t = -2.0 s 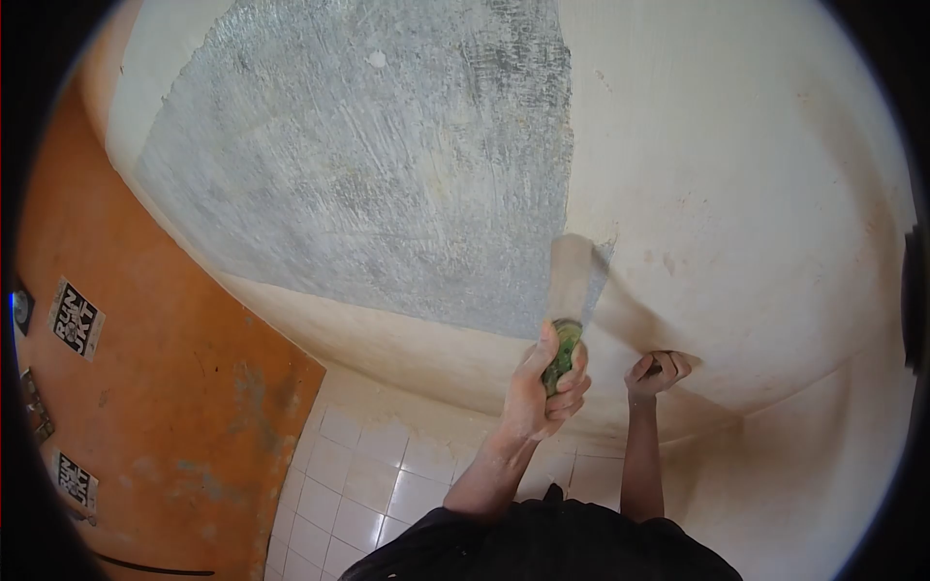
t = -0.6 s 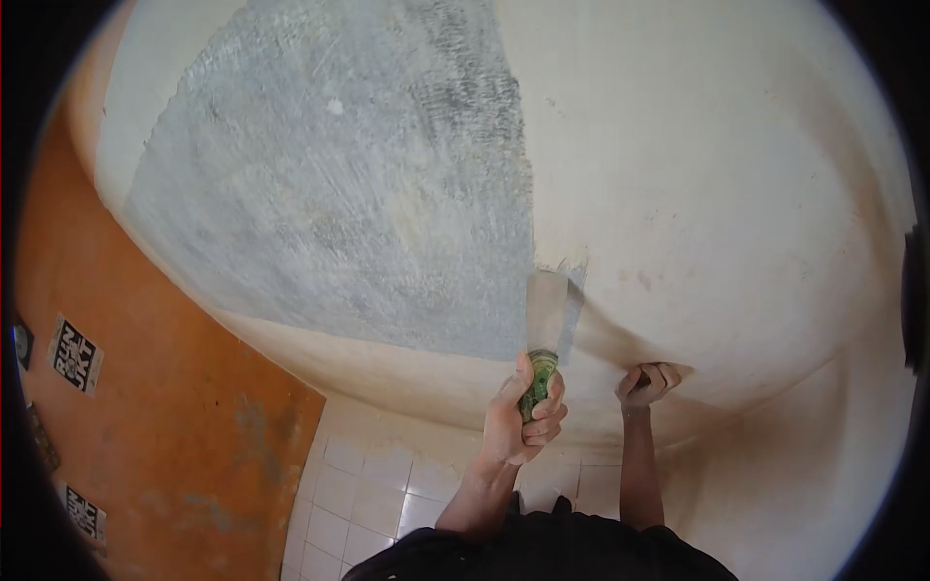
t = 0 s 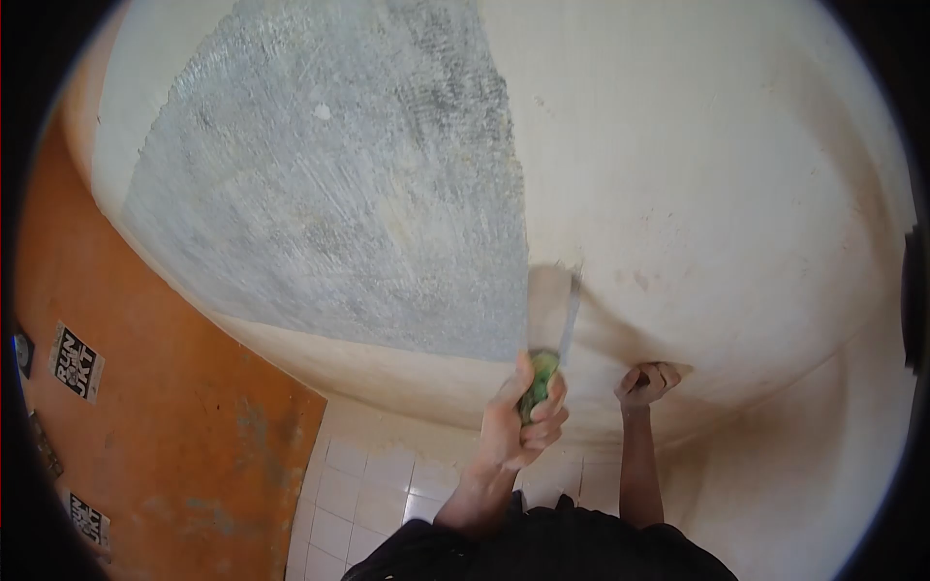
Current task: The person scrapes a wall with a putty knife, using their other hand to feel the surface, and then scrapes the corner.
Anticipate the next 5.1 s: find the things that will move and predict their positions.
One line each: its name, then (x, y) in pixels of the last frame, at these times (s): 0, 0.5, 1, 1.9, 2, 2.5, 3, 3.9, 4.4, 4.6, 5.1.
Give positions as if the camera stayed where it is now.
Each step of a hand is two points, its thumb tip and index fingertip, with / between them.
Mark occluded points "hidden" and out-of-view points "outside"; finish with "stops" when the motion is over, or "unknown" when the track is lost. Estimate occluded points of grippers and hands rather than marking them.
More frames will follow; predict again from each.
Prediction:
putty knife with green handle: (545, 341) (549, 342) (555, 344) (540, 344) (542, 349) (556, 328) (553, 335) (537, 355) (549, 355) (551, 351) (564, 353)
left hand: (512, 353)/(553, 390) (517, 354)/(554, 395) (519, 349)/(559, 393) (509, 357)/(549, 397) (513, 358)/(551, 399) (518, 346)/(565, 384) (518, 349)/(564, 386) (523, 371)/(551, 369) (399, 338)/(418, 338) (395, 334)/(410, 339) (393, 335)/(410, 342)
right hand: (634, 370)/(644, 366) (633, 367)/(646, 364) (632, 370)/(644, 366) (635, 370)/(644, 368) (637, 366)/(646, 365) (634, 369)/(643, 367) (634, 370)/(644, 368) (557, 407)/(552, 387) (545, 379)/(530, 383) (547, 376)/(534, 388) (554, 377)/(543, 397)

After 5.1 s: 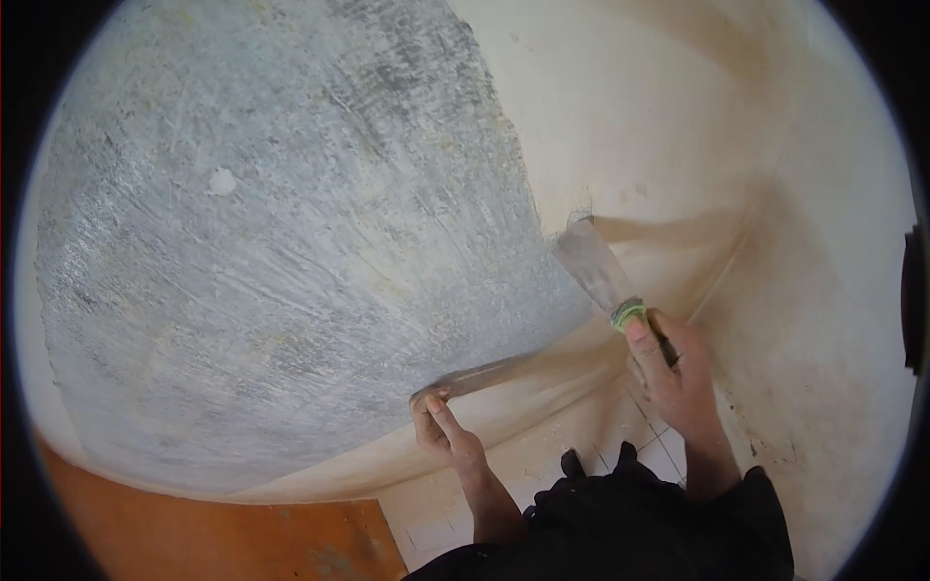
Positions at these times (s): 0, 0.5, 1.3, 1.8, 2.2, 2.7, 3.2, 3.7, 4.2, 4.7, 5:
putty knife with green handle: (620, 298) (620, 292) (624, 288) (612, 299) (609, 305) (602, 310) (600, 319) (590, 310) (604, 324) (594, 273) (600, 306)
left hand: (429, 404)/(447, 399) (401, 413)/(375, 401) (410, 407)/(376, 398) (389, 351)/(352, 320) (386, 323)/(388, 269) (386, 327)/(397, 271) (377, 325)/(384, 275) (376, 329)/(388, 279) (354, 343)/(355, 291) (358, 337)/(354, 290) (362, 336)/(359, 289)
right hand: (632, 325)/(627, 351) (629, 317)/(629, 338) (633, 312)/(634, 333) (629, 324)/(617, 353) (636, 310)/(622, 364) (628, 297)/(616, 362) (620, 301)/(608, 365) (619, 306)/(604, 370) (625, 310)/(614, 373) (626, 276)/(616, 346) (625, 295)/(615, 363)

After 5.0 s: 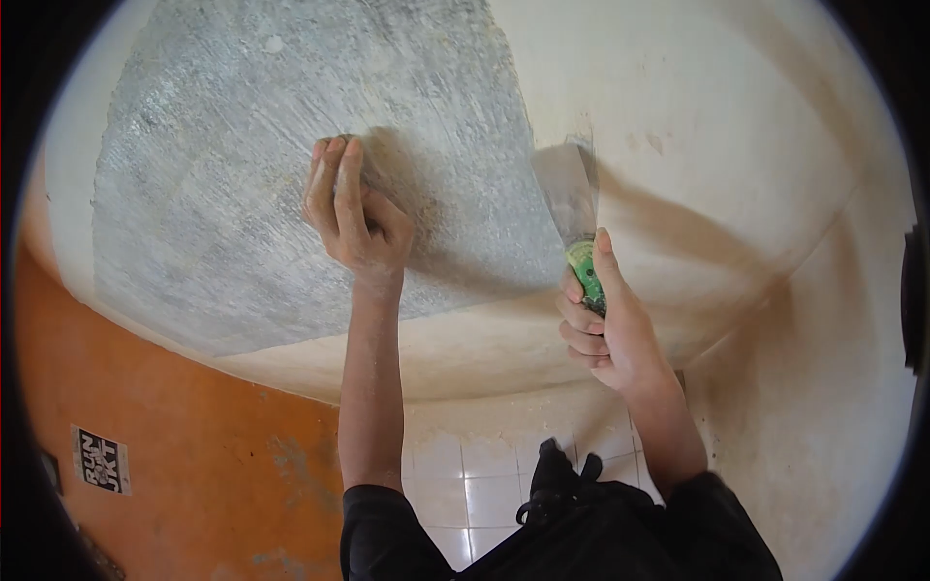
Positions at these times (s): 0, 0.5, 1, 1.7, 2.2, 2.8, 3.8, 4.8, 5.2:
putty knife with green handle: (580, 237) (593, 257) (591, 231) (593, 235) (580, 188) (569, 247) (581, 246) (580, 239) (567, 237)
right hand: (610, 235)/(581, 303) (620, 256)/(596, 320) (623, 231)/(597, 297) (628, 239)/(595, 302) (620, 186)/(587, 259) (600, 244)/(569, 309) (609, 239)/(581, 302) (609, 239)/(579, 302) (600, 237)/(565, 305)

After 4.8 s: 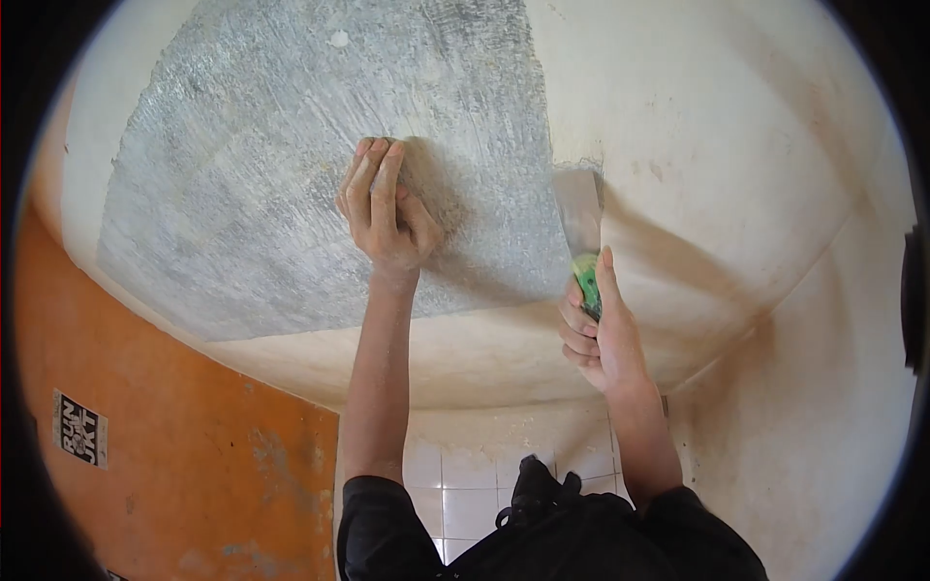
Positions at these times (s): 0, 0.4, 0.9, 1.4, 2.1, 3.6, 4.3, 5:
putty knife with green handle: (586, 248) (576, 245) (590, 240) (589, 242) (604, 240) (595, 242) (600, 240) (609, 242)
left hand: (390, 187)/(393, 146) (392, 185)/(395, 146) (392, 186)/(396, 146) (391, 189)/(396, 148) (396, 187)/(398, 146) (449, 272)/(384, 262) unknown
right hand: (612, 250)/(581, 303) (604, 247)/(570, 305) (616, 253)/(584, 305) (618, 250)/(589, 302) (632, 238)/(613, 296) (620, 249)/(596, 296) (626, 238)/(606, 297) (638, 245)/(615, 300)

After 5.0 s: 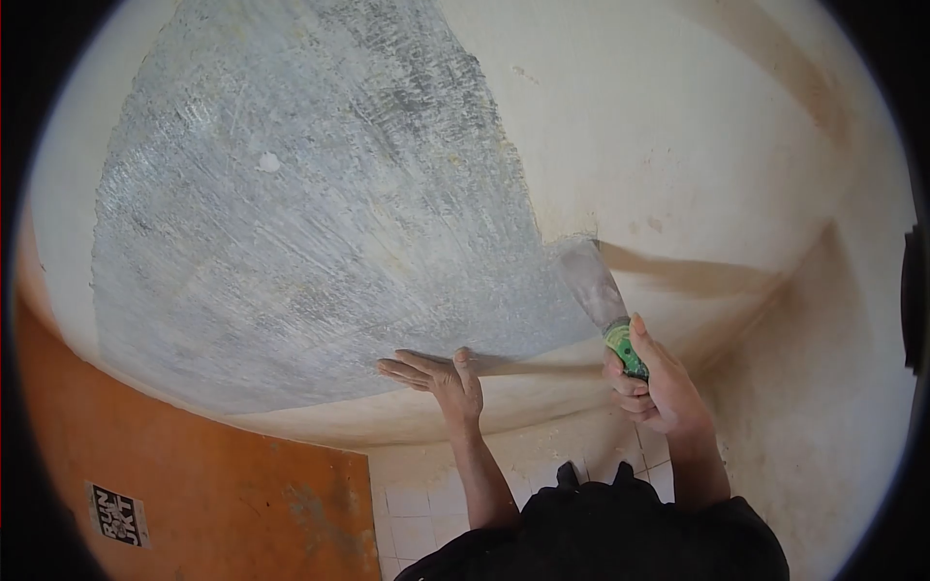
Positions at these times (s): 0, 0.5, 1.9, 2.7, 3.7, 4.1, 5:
putty knife with green handle: (612, 315) (596, 294) (614, 307) (582, 319) (568, 328) (552, 335) (534, 339)
right hand: (641, 315)/(622, 374) (625, 289)/(609, 359) (644, 307)/(621, 369) (612, 322)/(577, 378) (596, 331)/(566, 387) (579, 334)/(542, 387) (552, 350)/(529, 351)

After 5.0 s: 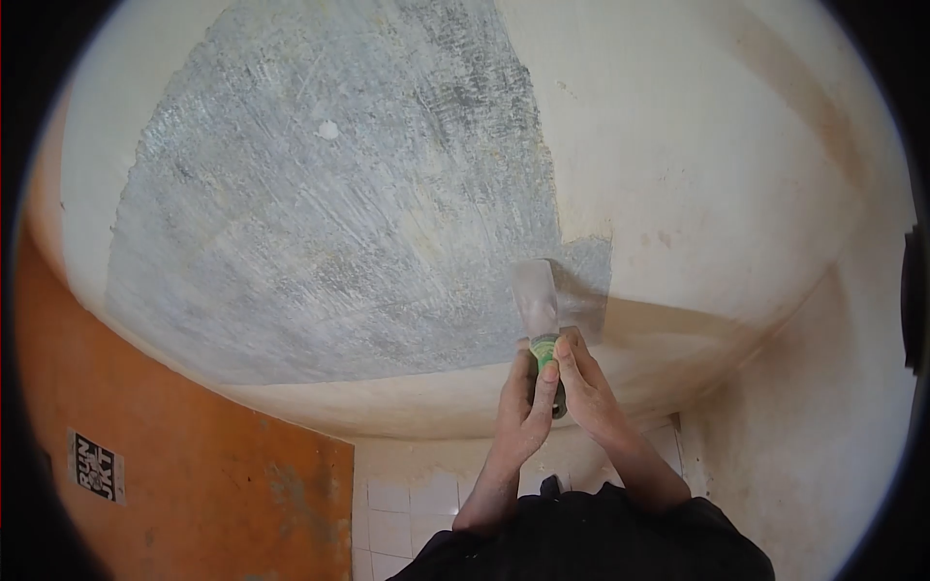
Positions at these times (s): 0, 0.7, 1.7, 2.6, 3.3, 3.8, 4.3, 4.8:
putty knife with green handle: (543, 334) (567, 326) (573, 285) (580, 323) (577, 342) (571, 320) (576, 331) (558, 291)
left hand: (547, 365)/(552, 347) (541, 345)/(592, 355) (543, 314)/(602, 327) (556, 346)/(606, 358) (553, 350)/(598, 368) (546, 340)/(598, 352) (554, 351)/(604, 362) (529, 320)/(591, 329)
right hand: (559, 346)/(536, 346) (681, 309)/(728, 286) (678, 311)/(725, 288) (670, 320)/(722, 290) (672, 320)/(722, 291) unknown

